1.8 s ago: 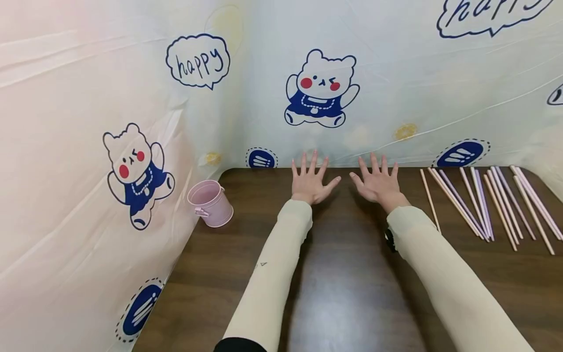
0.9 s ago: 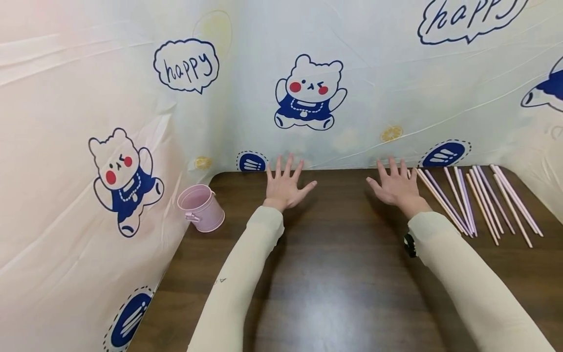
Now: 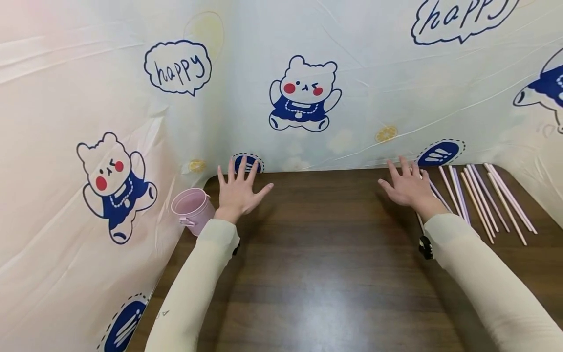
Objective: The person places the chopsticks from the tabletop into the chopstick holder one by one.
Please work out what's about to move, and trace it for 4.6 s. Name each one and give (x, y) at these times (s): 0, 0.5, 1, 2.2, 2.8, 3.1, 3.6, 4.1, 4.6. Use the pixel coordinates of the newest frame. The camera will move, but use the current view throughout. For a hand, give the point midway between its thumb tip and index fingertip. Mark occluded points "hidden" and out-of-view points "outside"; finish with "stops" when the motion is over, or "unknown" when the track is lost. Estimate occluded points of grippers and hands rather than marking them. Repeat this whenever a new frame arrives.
small pink bucket holder: (193, 210) (193, 210) (193, 210) (205, 214) stops
peach-pink chopstick: (421, 225) (421, 225) (421, 225) (424, 201) (427, 205) stops
left hand: (256, 173) (223, 178) (201, 186) (182, 201) (182, 202) (182, 202) (183, 203) stops
right hand: (378, 170) (387, 172) (395, 175) (399, 192) (395, 196) stops

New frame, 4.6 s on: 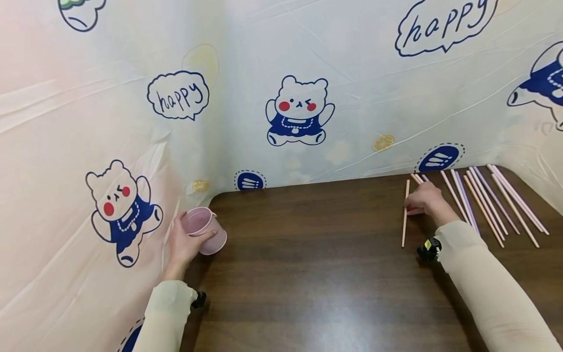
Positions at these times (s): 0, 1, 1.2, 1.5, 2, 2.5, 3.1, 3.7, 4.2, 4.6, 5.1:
small pink bucket holder: (204, 231) (227, 224) (233, 222) (246, 219) (268, 215) (289, 212) (309, 210) (319, 210) (328, 211) stops
peach-pink chopstick: (406, 213) (399, 202) (398, 200) (395, 194) (388, 184) (385, 175) (375, 161) (352, 149) (340, 160) (340, 172) (339, 184)
left hand: (191, 221) (215, 215) (222, 213) (236, 210) (258, 206) (281, 204) (301, 201) (312, 202) (321, 203) stops
right hand: (397, 204) (392, 192) (392, 189) (388, 182) (383, 173) (379, 163) (369, 150) (346, 141) (334, 149) (334, 159) (330, 170)

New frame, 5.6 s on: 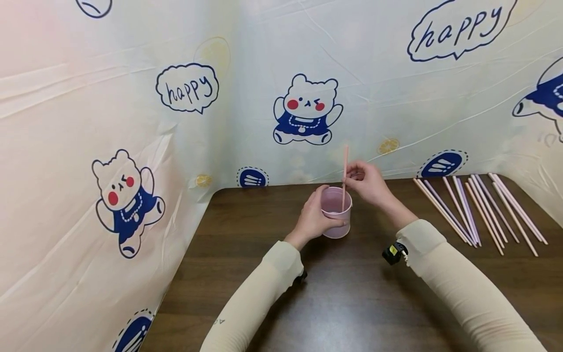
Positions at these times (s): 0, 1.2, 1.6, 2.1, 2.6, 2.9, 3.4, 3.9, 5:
peach-pink chopstick: (345, 189) (329, 190) stops
peach-pink chopstick: (441, 211) (441, 211) (441, 211) (441, 211) (441, 211) (441, 211) (434, 208) (431, 213) (412, 215)
right hand: (336, 177) (343, 176) (356, 174) (378, 174) (397, 180) (404, 185) (409, 190) (413, 198) (406, 207)

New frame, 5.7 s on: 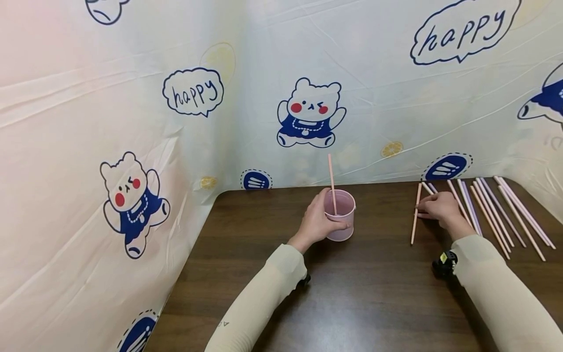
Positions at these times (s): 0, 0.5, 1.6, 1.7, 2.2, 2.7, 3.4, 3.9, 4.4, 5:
peach-pink chopstick: (416, 213) (413, 213) (392, 184) (390, 182) (380, 172) (368, 164) (358, 176) (351, 182) (347, 187) (343, 190)
right hand: (411, 205) (411, 204) (388, 172) (386, 170) (376, 160) (363, 152) (355, 164) (346, 174) (341, 178) (337, 181)

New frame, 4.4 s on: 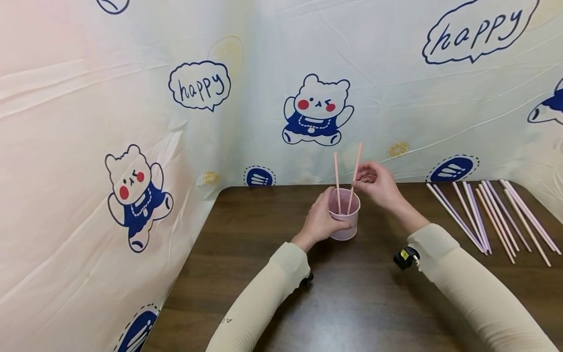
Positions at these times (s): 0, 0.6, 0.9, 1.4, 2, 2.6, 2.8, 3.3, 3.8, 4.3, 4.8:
peach-pink chopstick: (353, 187) (349, 189) (347, 191) (347, 191) (336, 191) stops
right hand: (347, 177) (342, 180) (340, 184) (340, 184) (353, 175) (380, 178) (393, 181) (424, 188) (442, 194) (448, 200) (444, 205)

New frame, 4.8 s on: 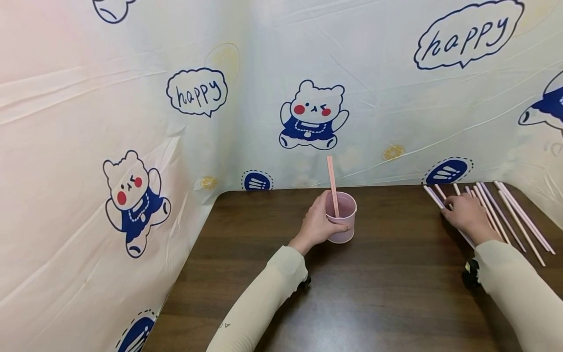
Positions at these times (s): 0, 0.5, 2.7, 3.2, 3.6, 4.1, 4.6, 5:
pale pink chopstick: (455, 212) (459, 213) hidden hidden hidden (433, 211) (409, 187) (393, 172)

